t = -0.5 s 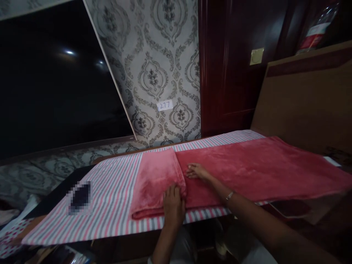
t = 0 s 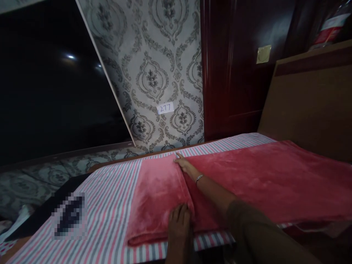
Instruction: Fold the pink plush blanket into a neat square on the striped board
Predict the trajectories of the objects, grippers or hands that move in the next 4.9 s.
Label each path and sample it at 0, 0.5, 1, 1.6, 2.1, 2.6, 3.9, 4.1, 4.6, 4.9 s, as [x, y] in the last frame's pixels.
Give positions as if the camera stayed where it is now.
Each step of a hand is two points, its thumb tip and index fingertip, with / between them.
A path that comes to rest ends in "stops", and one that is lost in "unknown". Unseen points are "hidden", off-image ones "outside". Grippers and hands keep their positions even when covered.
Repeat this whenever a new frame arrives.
left hand: [183, 221]/[191, 211] [195, 222]/[202, 213] [203, 221]/[207, 212] [166, 214]/[165, 200] [163, 220]/[160, 204] [157, 214]/[158, 205] [165, 169]/[162, 163] [166, 168]/[162, 162] [161, 168]/[159, 164] [152, 172]/[147, 170]
right hand: [172, 160]/[173, 153] [183, 163]/[182, 155] [183, 163]/[184, 155] [194, 204]/[192, 181] [200, 209]/[194, 186] [189, 184]/[187, 168] [184, 161]/[184, 148] [175, 167]/[175, 156] [177, 170]/[179, 161] [177, 171]/[179, 162]

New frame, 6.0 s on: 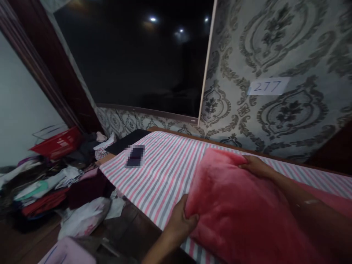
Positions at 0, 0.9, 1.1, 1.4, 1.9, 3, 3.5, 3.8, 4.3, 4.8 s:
pink plush blanket: [269, 216] [266, 199] stops
left hand: [204, 215]/[199, 197] [155, 183]/[156, 172] [156, 181]/[156, 170] [157, 179]/[156, 169] unknown
right hand: [238, 164]/[235, 164] [188, 150]/[190, 144] [189, 149]/[191, 143] [232, 165]/[233, 157] outside unknown

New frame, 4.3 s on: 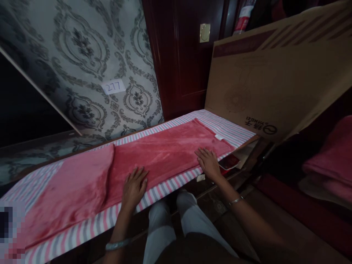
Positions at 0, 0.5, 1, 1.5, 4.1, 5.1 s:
left hand: [145, 180]/[148, 172] [156, 167]/[151, 156] [155, 168]/[152, 158] [141, 142]/[142, 144] [138, 143]/[133, 143] unknown
right hand: [199, 158]/[195, 153] [171, 156]/[166, 148] [176, 137]/[175, 132] [194, 119]/[196, 118] [204, 122]/[207, 128] [212, 137]/[217, 138]

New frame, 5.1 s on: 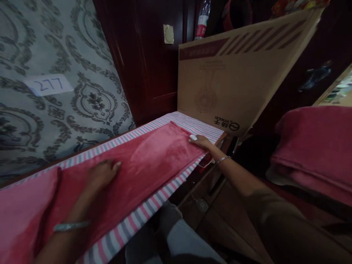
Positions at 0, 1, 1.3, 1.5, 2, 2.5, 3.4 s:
right hand: [189, 140]/[194, 141] [192, 147]/[188, 139] [191, 149]/[188, 143] [190, 149]/[187, 144] [187, 151]/[184, 146] [196, 141]/[198, 142] [197, 143]/[198, 142]

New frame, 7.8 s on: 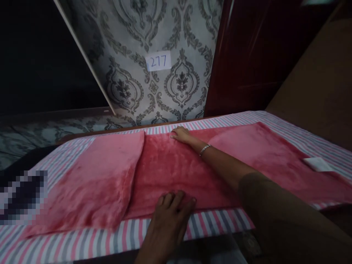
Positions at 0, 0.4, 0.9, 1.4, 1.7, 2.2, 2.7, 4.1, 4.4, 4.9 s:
pink plush blanket: [173, 170] [175, 172] [175, 170] [181, 168] stops
left hand: [185, 216]/[195, 201] [183, 216]/[196, 203] [182, 214]/[196, 201] [180, 213]/[195, 201] [180, 210]/[194, 200] [194, 191]/[195, 184] [196, 154]/[190, 143] [197, 158]/[191, 147] [155, 140]/[151, 134] [156, 143]/[153, 137]
right hand: [171, 137]/[171, 134] [173, 133]/[174, 133] [182, 131]/[184, 132] [200, 129]/[200, 130] [203, 138]/[202, 128] [260, 147]/[260, 139] [262, 147]/[262, 138] [234, 133]/[237, 128] [233, 133]/[235, 129] [202, 132]/[203, 123]

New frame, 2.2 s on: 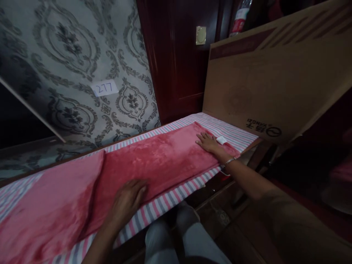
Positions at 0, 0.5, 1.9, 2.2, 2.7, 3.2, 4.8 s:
left hand: [144, 189]/[149, 184] [152, 160]/[147, 152] [154, 162]/[149, 155] [116, 158]/[111, 154] [117, 161]/[114, 156] [117, 161]/[115, 157] [131, 170]/[127, 164]
right hand: [196, 142]/[196, 136] [197, 141]/[197, 135] [181, 135]/[184, 131] [181, 136]/[184, 132] [156, 141]/[157, 133] [147, 149]/[147, 143] [210, 145]/[210, 139]

